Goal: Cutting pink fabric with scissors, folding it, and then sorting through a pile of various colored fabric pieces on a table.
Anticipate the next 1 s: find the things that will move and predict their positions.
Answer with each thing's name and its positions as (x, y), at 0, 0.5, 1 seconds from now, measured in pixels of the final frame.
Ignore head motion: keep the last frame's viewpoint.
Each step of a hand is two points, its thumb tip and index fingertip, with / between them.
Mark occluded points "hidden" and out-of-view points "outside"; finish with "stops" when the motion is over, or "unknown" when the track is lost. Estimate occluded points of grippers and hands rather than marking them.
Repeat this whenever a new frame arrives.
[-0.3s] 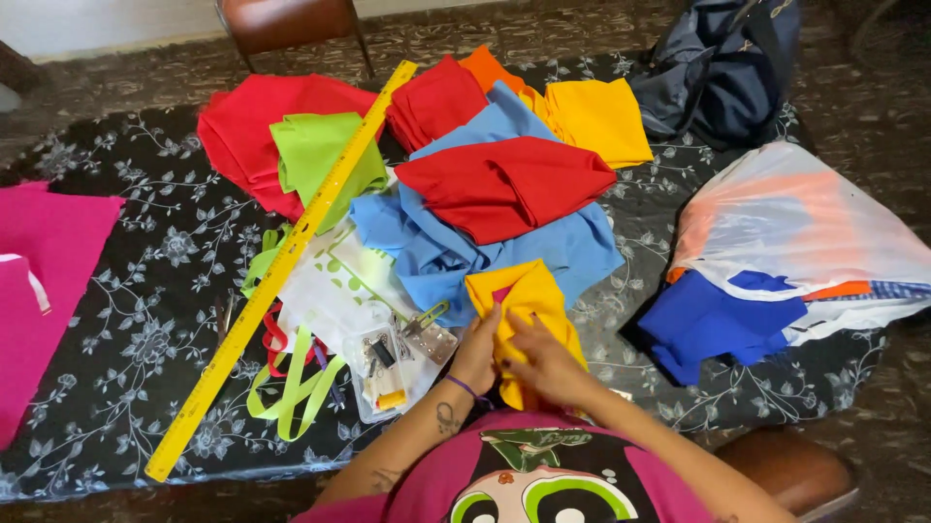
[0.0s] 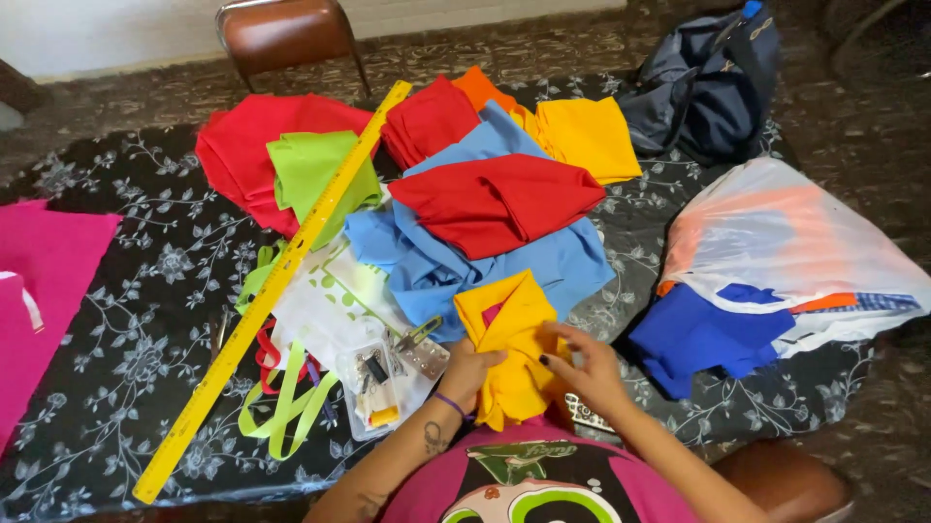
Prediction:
yellow fabric bundle with pink piece inside: (512, 346) (589, 312) (634, 225)
left hand: (514, 348)/(502, 329) (573, 313)/(568, 282) (485, 350)/(474, 325)
right hand: (536, 365)/(540, 333) (608, 339)/(598, 308) (642, 260)/(654, 258)

